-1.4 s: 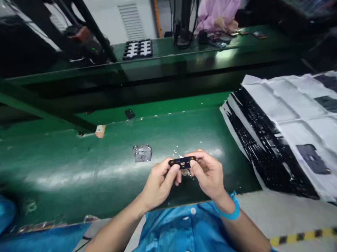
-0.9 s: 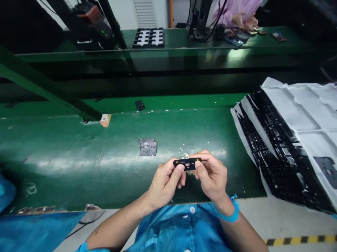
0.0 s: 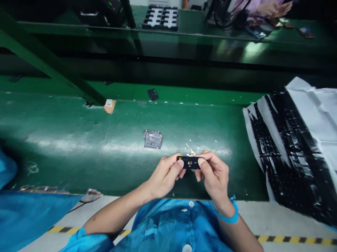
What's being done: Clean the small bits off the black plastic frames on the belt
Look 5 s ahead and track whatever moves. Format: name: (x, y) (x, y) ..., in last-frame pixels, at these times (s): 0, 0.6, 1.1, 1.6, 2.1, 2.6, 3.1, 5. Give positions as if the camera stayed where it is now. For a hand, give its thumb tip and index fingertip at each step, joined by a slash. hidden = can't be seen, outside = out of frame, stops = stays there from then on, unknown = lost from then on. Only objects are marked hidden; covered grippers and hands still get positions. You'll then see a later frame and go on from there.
black plastic frame: (190, 162) (186, 162) (184, 163) (180, 164) (168, 161) (155, 140) (151, 137) hidden
left hand: (185, 160)/(182, 176) (177, 156)/(182, 166) (177, 155)/(178, 168) (172, 158)/(171, 174) (168, 165)/(169, 165) (150, 139)/(149, 136) (144, 136)/(145, 136) (50, 114)/(56, 116)
right hand: (201, 157)/(197, 163) (195, 158)/(191, 162) (192, 165)/(188, 162) (188, 161)/(183, 161) (181, 158)/(179, 165) (195, 152)/(191, 150) (215, 146)/(214, 145) unknown

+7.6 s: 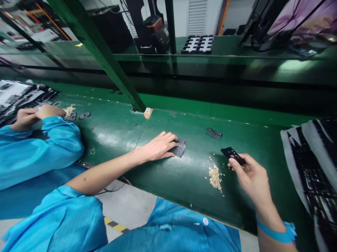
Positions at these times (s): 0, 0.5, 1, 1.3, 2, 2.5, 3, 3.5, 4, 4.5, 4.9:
black plastic frame: (233, 156) (223, 168) (209, 173) (227, 173) (226, 176) (222, 175) (222, 175) (221, 173) stops
left hand: (175, 153)/(177, 147) (178, 158)/(178, 148) (215, 172)/(207, 168) (229, 176)/(224, 175) (224, 178)/(221, 182) (221, 175)/(216, 181) (218, 176)/(217, 180) (217, 174)/(217, 179) (209, 165)/(208, 177) stops
right hand: (230, 159)/(231, 159) (233, 174)/(224, 162) (216, 187)/(225, 162) (237, 179)/(232, 179) (239, 174)/(228, 176) (233, 173)/(223, 175) (232, 172)/(222, 174) (229, 175)/(222, 171) (223, 177)/(223, 190) (222, 179)/(220, 190) (224, 177)/(221, 188)

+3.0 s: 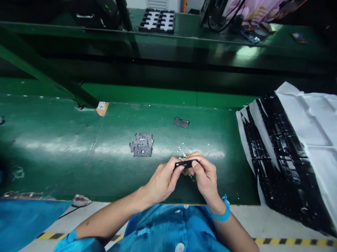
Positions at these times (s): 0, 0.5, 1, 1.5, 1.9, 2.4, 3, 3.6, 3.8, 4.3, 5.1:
black plastic frame: (186, 164) (185, 162) (182, 164) (181, 165) (183, 164) (182, 165) (182, 165) (182, 164) (184, 163) (194, 157) (190, 164)
left hand: (181, 167)/(181, 171) (181, 165)/(181, 170) (172, 158)/(173, 170) (171, 158)/(170, 170) (173, 160)/(172, 169) (172, 157)/(170, 169) (173, 156)/(171, 169) (173, 157)/(171, 168) (175, 162)/(174, 168) (184, 166)/(187, 156) (184, 166)/(185, 171)
right hand: (194, 160)/(185, 164) (191, 163)/(184, 161) (186, 167)/(186, 180) (184, 170)/(183, 181) (185, 167)/(184, 179) (184, 170)/(182, 181) (185, 170)/(183, 181) (185, 169)/(183, 181) (187, 167)/(186, 179) (197, 160)/(195, 167) (198, 161)/(194, 159)

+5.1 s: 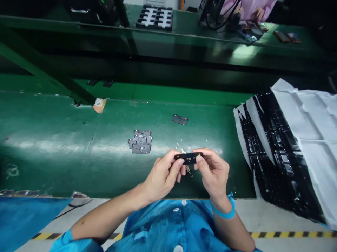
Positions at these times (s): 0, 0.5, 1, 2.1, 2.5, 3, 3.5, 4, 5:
black plastic frame: (189, 158) (187, 162) (185, 164) (177, 164) (176, 164) (176, 164) (169, 166) (163, 166) (137, 150)
left hand: (183, 160)/(184, 165) (180, 163)/(181, 169) (179, 165)/(181, 170) (169, 158)/(171, 167) (168, 157)/(171, 168) (166, 157)/(165, 169) (161, 157)/(159, 171) (154, 163)/(157, 158) (131, 150)/(133, 148)
right hand: (197, 156)/(192, 154) (197, 157)/(193, 159) (195, 157)/(194, 164) (184, 161)/(182, 163) (184, 161)/(181, 163) (182, 163)/(180, 162) (176, 164)/(172, 163) (171, 163)/(170, 158) (172, 137)/(174, 131)

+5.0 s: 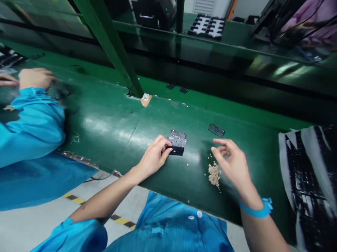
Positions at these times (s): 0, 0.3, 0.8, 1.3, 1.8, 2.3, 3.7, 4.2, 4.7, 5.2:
black plastic frame: (174, 150) (168, 146) hidden hidden hidden hidden hidden hidden hidden hidden
black plastic frame: (216, 130) (218, 131) (215, 146) (229, 172) (245, 181) (237, 178) (227, 175) (226, 173) (238, 167) (220, 166)
left hand: (169, 148)/(171, 147) (169, 147)/(170, 146) (193, 157)/(192, 151) (232, 176)/(222, 183) (238, 183)/(236, 188) (232, 181)/(232, 188) (216, 164)/(212, 176) (214, 166)/(212, 176) (219, 175)/(224, 179) (221, 165)/(221, 170)
right hand: (212, 147)/(213, 141) (216, 134)/(221, 129) (220, 149)/(221, 145) (240, 175)/(238, 169) (263, 185)/(252, 180) (249, 178)/(237, 178) (232, 181)/(225, 180) (232, 180)/(226, 177) (246, 173)/(240, 170) (230, 180)/(224, 168)

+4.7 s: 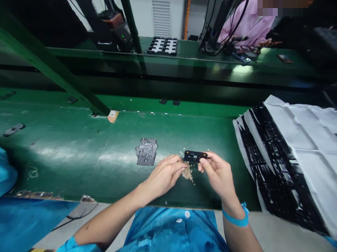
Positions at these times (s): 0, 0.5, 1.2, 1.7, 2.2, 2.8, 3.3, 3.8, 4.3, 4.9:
black plastic frame: (195, 156) (182, 159) (181, 158) (184, 165) (185, 166) (180, 166) (178, 165) (177, 168) (175, 169) (172, 169)
left hand: (183, 167)/(190, 170) (180, 158)/(183, 162) (176, 160)/(176, 165) (179, 167)/(181, 172) (179, 168)/(181, 172) (171, 160)/(171, 171) (170, 160)/(170, 172) (167, 161)/(168, 173) (165, 161)/(167, 173) (164, 165)/(165, 175)
right hand: (200, 158)/(198, 158) (194, 169)/(186, 160) (191, 167)/(188, 156) (193, 163)/(187, 161) (193, 162)/(187, 163) (187, 163)/(182, 161) (186, 164)/(181, 161) (185, 170)/(180, 164) (182, 173)/(175, 166) (179, 166)/(175, 160)

